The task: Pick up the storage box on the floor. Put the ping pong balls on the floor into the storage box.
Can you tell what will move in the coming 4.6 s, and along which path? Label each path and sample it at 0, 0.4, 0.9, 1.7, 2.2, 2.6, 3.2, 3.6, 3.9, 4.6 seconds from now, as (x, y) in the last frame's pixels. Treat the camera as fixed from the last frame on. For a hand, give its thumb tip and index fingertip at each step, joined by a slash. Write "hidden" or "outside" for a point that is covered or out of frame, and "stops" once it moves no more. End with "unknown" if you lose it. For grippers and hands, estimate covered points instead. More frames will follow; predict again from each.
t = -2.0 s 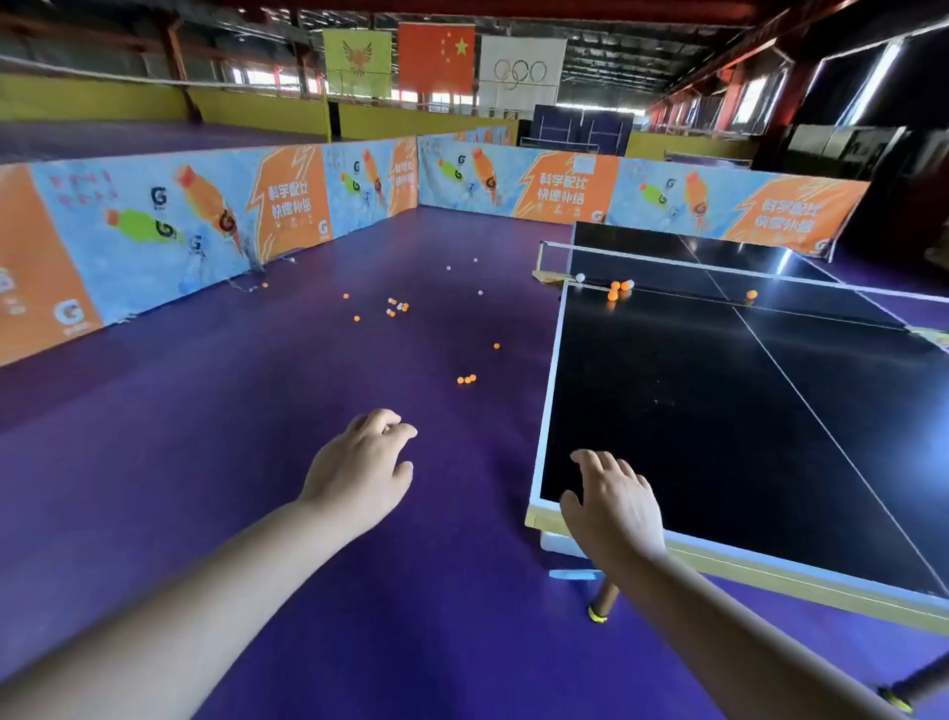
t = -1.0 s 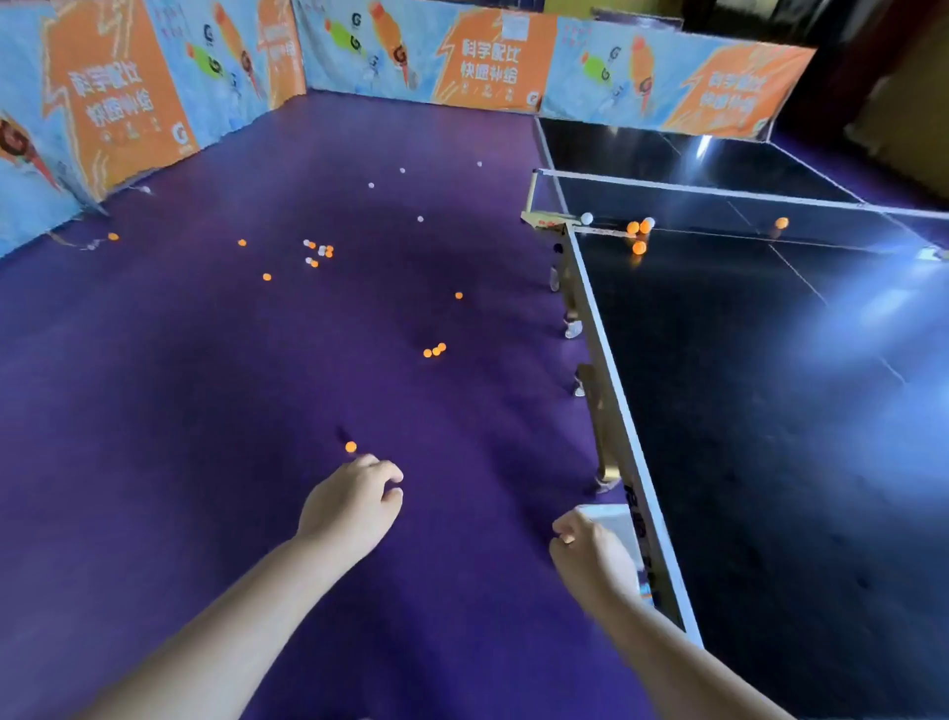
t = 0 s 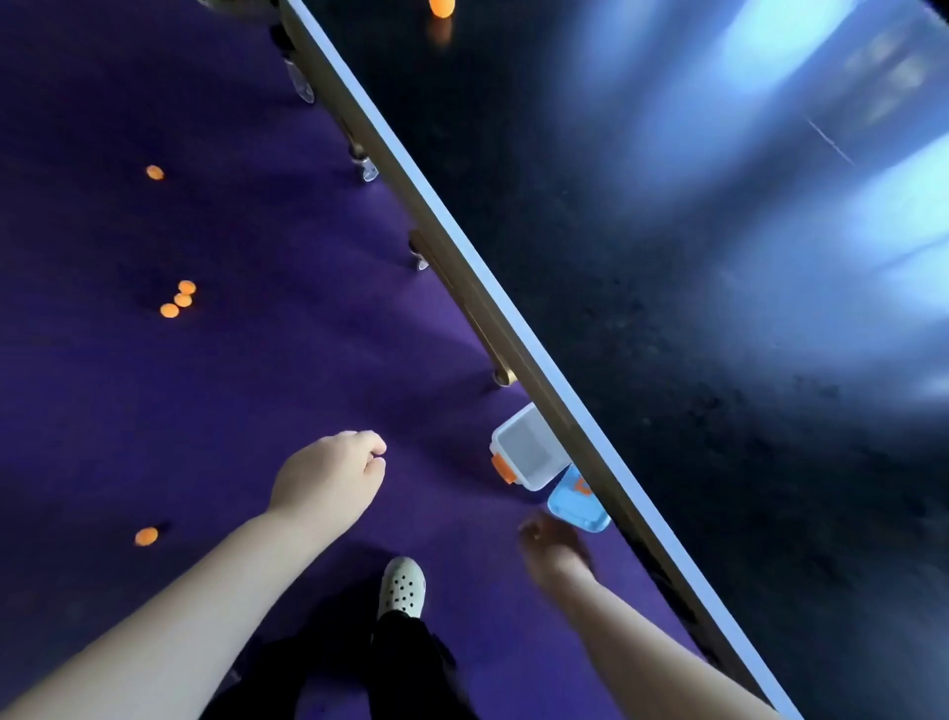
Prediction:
translucent storage box with orange latches: (528, 448) (528, 448) (536, 439) (419, 442) (170, 406) outside outside (29, 492) (54, 459) (78, 364)
orange ping pong ball: (145, 536) (145, 536) (145, 536) (145, 536) (145, 536) (145, 536) (92, 508) outside outside (89, 359)
left hand: (366, 445)/(379, 438) (405, 435)/(411, 421) (416, 436)/(416, 436) (337, 431)/(340, 431) (109, 462)/(100, 461) outside outside outside outside (15, 373)/(14, 385)
right hand: (528, 530)/(527, 546) (503, 506)/(498, 506) (524, 476)/(532, 485) (408, 496)/(415, 497) (201, 460)/(208, 450) (99, 531)/(96, 521) (81, 524)/(74, 510) outside (15, 414)/(10, 410) (174, 293)/(149, 282)

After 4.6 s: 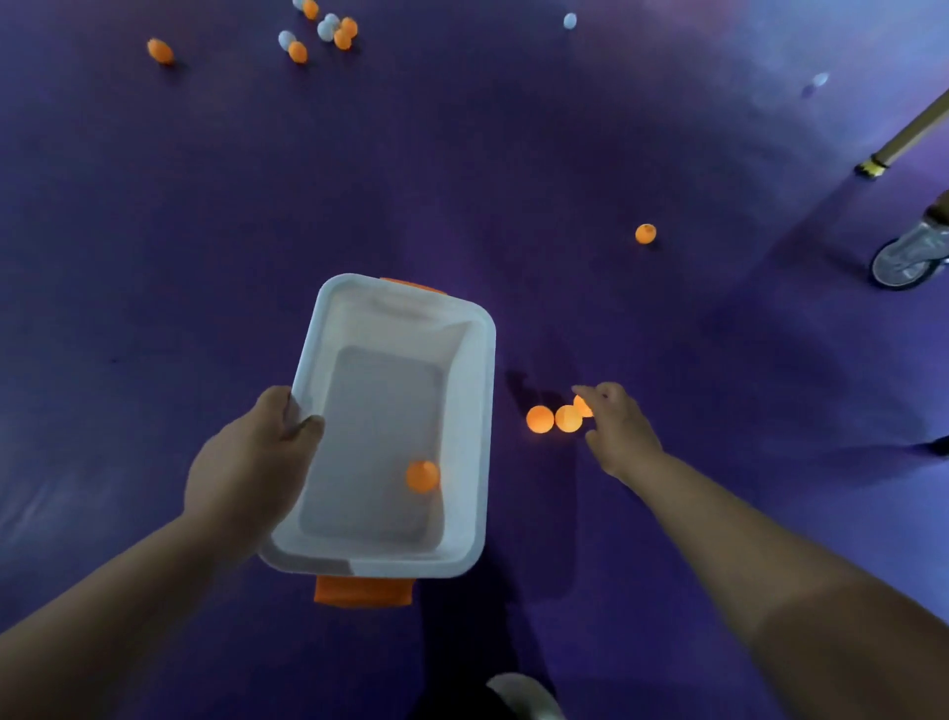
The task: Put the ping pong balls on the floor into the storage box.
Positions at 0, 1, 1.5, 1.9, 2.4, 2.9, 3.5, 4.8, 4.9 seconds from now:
translucent storage box with orange latches: (385, 430) (428, 435) (419, 434) (420, 436) (460, 354) (525, 140) (533, 124) (478, 110) (474, 107)
orange ping pong ball: (423, 475) (424, 480) (453, 511) (452, 491) (482, 412) hidden hidden (493, 126) (487, 125)
orange ping pong ball: (584, 404) (450, 445) (449, 448) (447, 449) (479, 385) hidden hidden (489, 125) (482, 123)
yellow-orange ping pong ball: (568, 419) (569, 417) (522, 386) (410, 495) (481, 444) (515, 264) hidden (495, 143) (488, 141)
orange ping pong ball: (540, 419) (540, 419) (540, 419) (537, 418) (460, 335) hidden hidden (483, 94) (476, 91)
orange ping pong ball: (645, 233) (645, 233) (645, 233) (645, 233) (645, 233) (645, 233) (645, 233) (596, 214) (586, 221)
left hand: (308, 412)/(285, 435) (354, 419)/(341, 437) (340, 417)/(325, 436) (343, 425)/(329, 436) (389, 323)/(376, 338) (461, 61)/(436, 68) (487, 93)/(479, 92) (432, 101)/(426, 102) (428, 94)/(422, 95)
right hand: (598, 435)/(578, 387) (576, 419)/(566, 380) (507, 398)/(518, 364) (537, 437)/(524, 404) (519, 278)/(523, 257) (657, 169)/(642, 160) (675, 192)/(664, 193) (592, 215)/(581, 199) (589, 202)/(582, 197)

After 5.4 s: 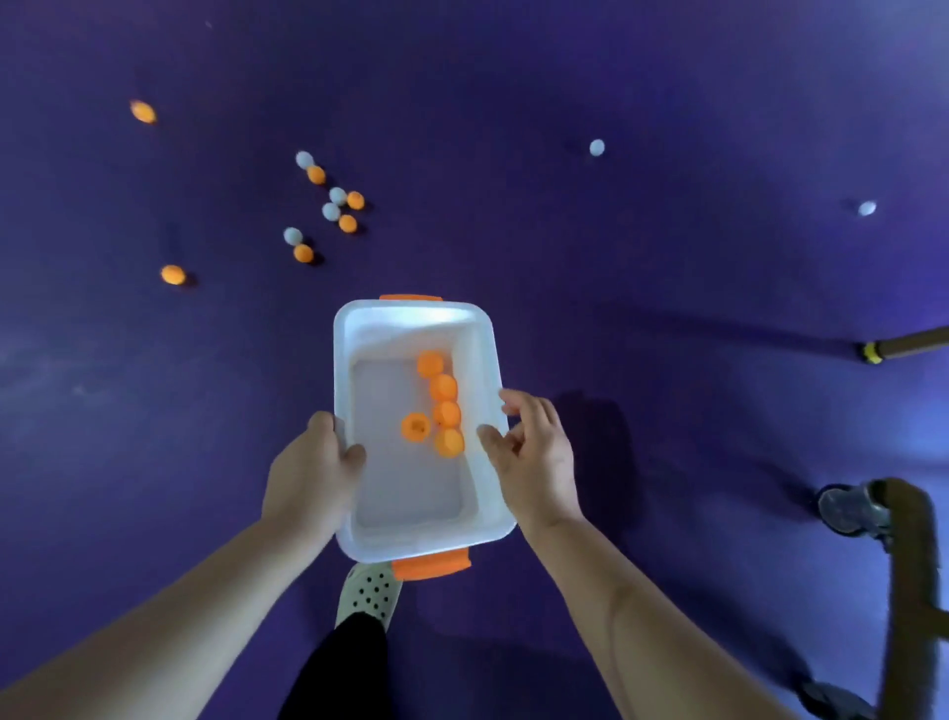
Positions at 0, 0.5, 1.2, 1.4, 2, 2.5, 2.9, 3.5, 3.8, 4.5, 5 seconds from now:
translucent storage box with orange latches: (420, 432) (49, 228) outside outside outside outside outside (23, 137) outside (96, 116) (178, 148)
orange ping pong ball: (446, 414) (112, 177) outside outside outside outside (4, 182) (19, 155) (26, 142) (117, 145) (200, 175)
orange ping pong ball: (443, 389) (91, 120) outside outside outside outside outside (39, 110) (17, 124) (119, 130) hidden
yellow-orange ping pong ball: (449, 441) (129, 235) outside outside outside outside (13, 195) (54, 141) (36, 156) (114, 160) (197, 190)
orange ping pong ball: (430, 365) (45, 64) outside outside outside outside outside (19, 93) (4, 104) (114, 104) (201, 125)
orange ping pong ball: (415, 426) (5, 108) outside outside outside outside outside (29, 123) outside (114, 123) hidden
orange ping pong ball: (173, 275) (173, 275) (173, 275) (173, 275) (173, 275) (173, 275) (169, 275) (52, 133) (1, 194) (107, 155) (192, 189)
orange ping pong ball: (142, 111) (142, 111) (142, 111) (142, 111) (142, 111) (142, 111) (142, 111) (142, 111) (144, 129) (148, 170) (219, 223)
left hand: (346, 444)/(337, 452) outside unknown
right hand: (483, 428)/(493, 393) (356, 111)/(309, 71) outside outside outside (89, 175)/(88, 189) (149, 264)/(149, 256) (51, 70)/(61, 67) (121, 112)/(111, 100) (116, 62)/(112, 44) (287, 217)/(292, 211)

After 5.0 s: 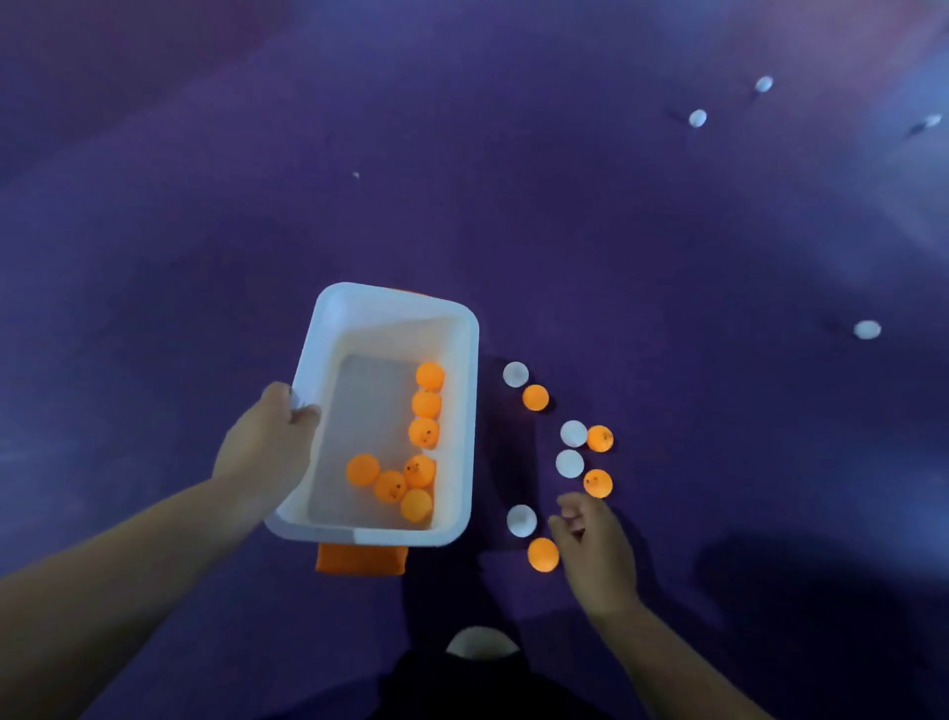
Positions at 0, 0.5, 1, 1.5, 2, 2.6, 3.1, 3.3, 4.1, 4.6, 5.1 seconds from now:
yellow-orange ping pong ball: (417, 505) (431, 509) (430, 508) (431, 508) (429, 508) (428, 508) (425, 508) (425, 508) (411, 498) (414, 480) (412, 473)
orange ping pong ball: (543, 554) (560, 547) (505, 449) (418, 429) hidden hidden hidden hidden hidden hidden hidden
white ping pong ball: (520, 520) (520, 520) (485, 413) (385, 455) (388, 458) (389, 457) (388, 457) (388, 457) (395, 424) (388, 420) (388, 419)
orange ping pong ball: (598, 482) (598, 482) (598, 482) (598, 482) (597, 483) (569, 475) (538, 465) (484, 436) hidden hidden hidden
white ping pong ball: (569, 463) (569, 463) (569, 463) (569, 463) (569, 463) (569, 463) (521, 429) (430, 419) (413, 400) stops
orange ping pong ball: (599, 438) (599, 438) (599, 438) (599, 438) (599, 438) (599, 438) (599, 438) (599, 438) (596, 438) (596, 444) (489, 425)
white ping pong ball: (574, 432) (574, 432) (574, 432) (574, 432) (574, 432) (574, 432) (574, 432) (574, 432) (574, 432) (574, 432) (463, 400)
right hand: (553, 519)/(555, 503) (545, 542)/(554, 510) (466, 428)/(492, 388) (479, 419)/(507, 375) (582, 502)/(597, 474) (591, 463)/(595, 481) (511, 438)/(520, 423) (467, 436)/(480, 373) (597, 460)/(590, 416) (581, 423)/(593, 421) (452, 416)/(467, 380)

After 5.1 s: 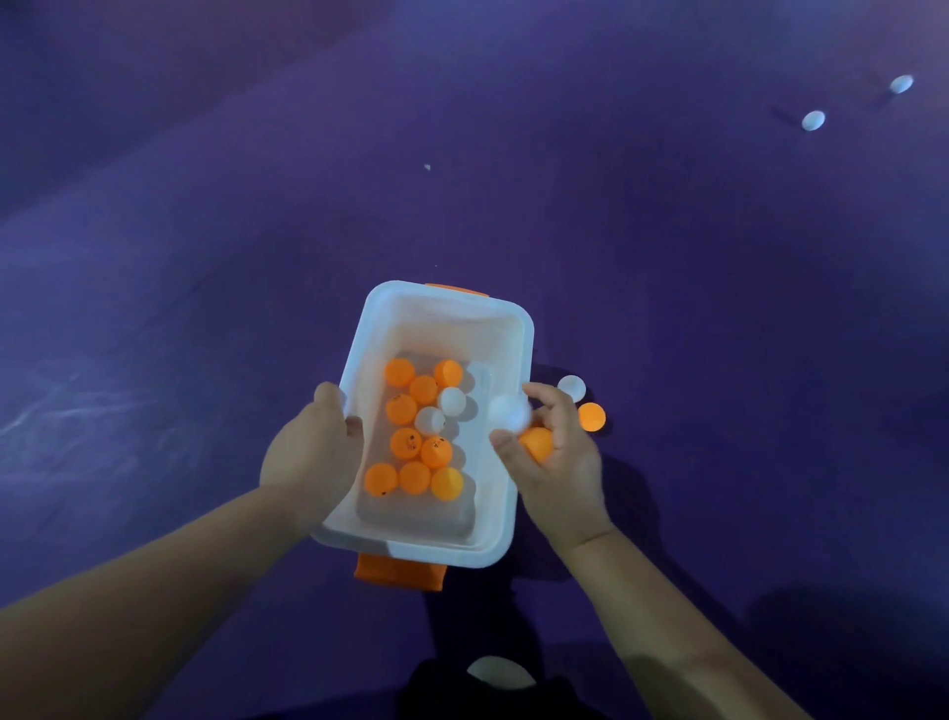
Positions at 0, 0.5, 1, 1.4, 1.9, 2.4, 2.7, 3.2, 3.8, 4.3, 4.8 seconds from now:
translucent storage box with orange latches: (430, 428) (431, 427) (426, 430) (426, 429) (418, 419) (234, 181) hidden hidden hidden hidden outside
yellow-orange ping pong ball: (446, 484) (426, 478) (438, 466) (440, 462) (424, 450) (242, 251) hidden hidden hidden hidden outside
white ping pong ball: (430, 422) (429, 415) (427, 418) (429, 417) (415, 405) hidden hidden hidden hidden hidden hidden
white ping pong ball: (452, 401) (453, 390) (457, 380) (458, 378) (445, 367) hidden hidden hidden hidden hidden hidden
orange ping pong ball: (535, 444) (462, 439) (455, 430) (454, 430) (437, 417) hidden hidden hidden hidden hidden hidden
white ping pong ball: (510, 413) (472, 410) (471, 405) (468, 404) (453, 392) hidden hidden hidden hidden hidden hidden
orange ping pong ball: (592, 417) (592, 420) (592, 422) (555, 393) (485, 338) (274, 127) hidden hidden hidden hidden outside
white ping pong ball: (571, 387) (571, 387) (571, 387) (571, 387) (457, 320) hidden hidden hidden hidden hidden hidden
left hand: (343, 411)/(339, 417) (347, 409)/(342, 409) (348, 409)/(341, 416) (347, 409)/(339, 419) (348, 393)/(342, 402) (92, 173)/(81, 183) unknown
right hand: (496, 430)/(517, 392) (538, 412)/(546, 391) (580, 424)/(594, 416) (559, 393)/(589, 371) (442, 327)/(471, 301) (278, 45)/(290, 92) unknown

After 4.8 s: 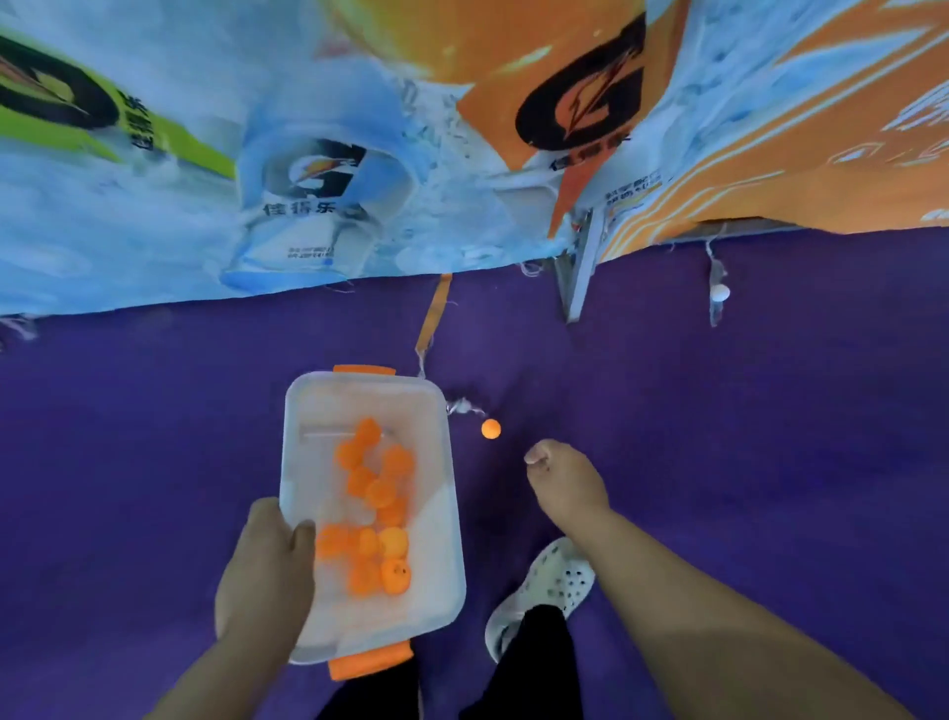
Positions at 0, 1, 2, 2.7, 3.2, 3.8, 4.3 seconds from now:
translucent storage box with orange latches: (371, 517) (529, 423) (809, 371) (815, 347) (854, 339) outside outside
yellow-orange ping pong ball: (391, 543) (540, 446) (824, 394) (787, 355) (858, 342) hidden hidden
orange ping pong ball: (397, 462) (547, 398) hidden hidden hidden hidden hidden
orange ping pong ball: (491, 429) (585, 403) hidden hidden hidden hidden hidden
white ping pong ball: (719, 292) (719, 292) (719, 292) (724, 300) (809, 279) outside outside
left hand: (297, 518)/(285, 531) (485, 416)/(481, 417) (784, 333)/(770, 331) (734, 295)/(740, 294) (831, 282)/(829, 267) outside outside
right hand: (537, 462)/(522, 460) (580, 398)/(590, 392) (845, 402)/(839, 412) (832, 374)/(827, 384) (878, 370)/(873, 381) outside unknown

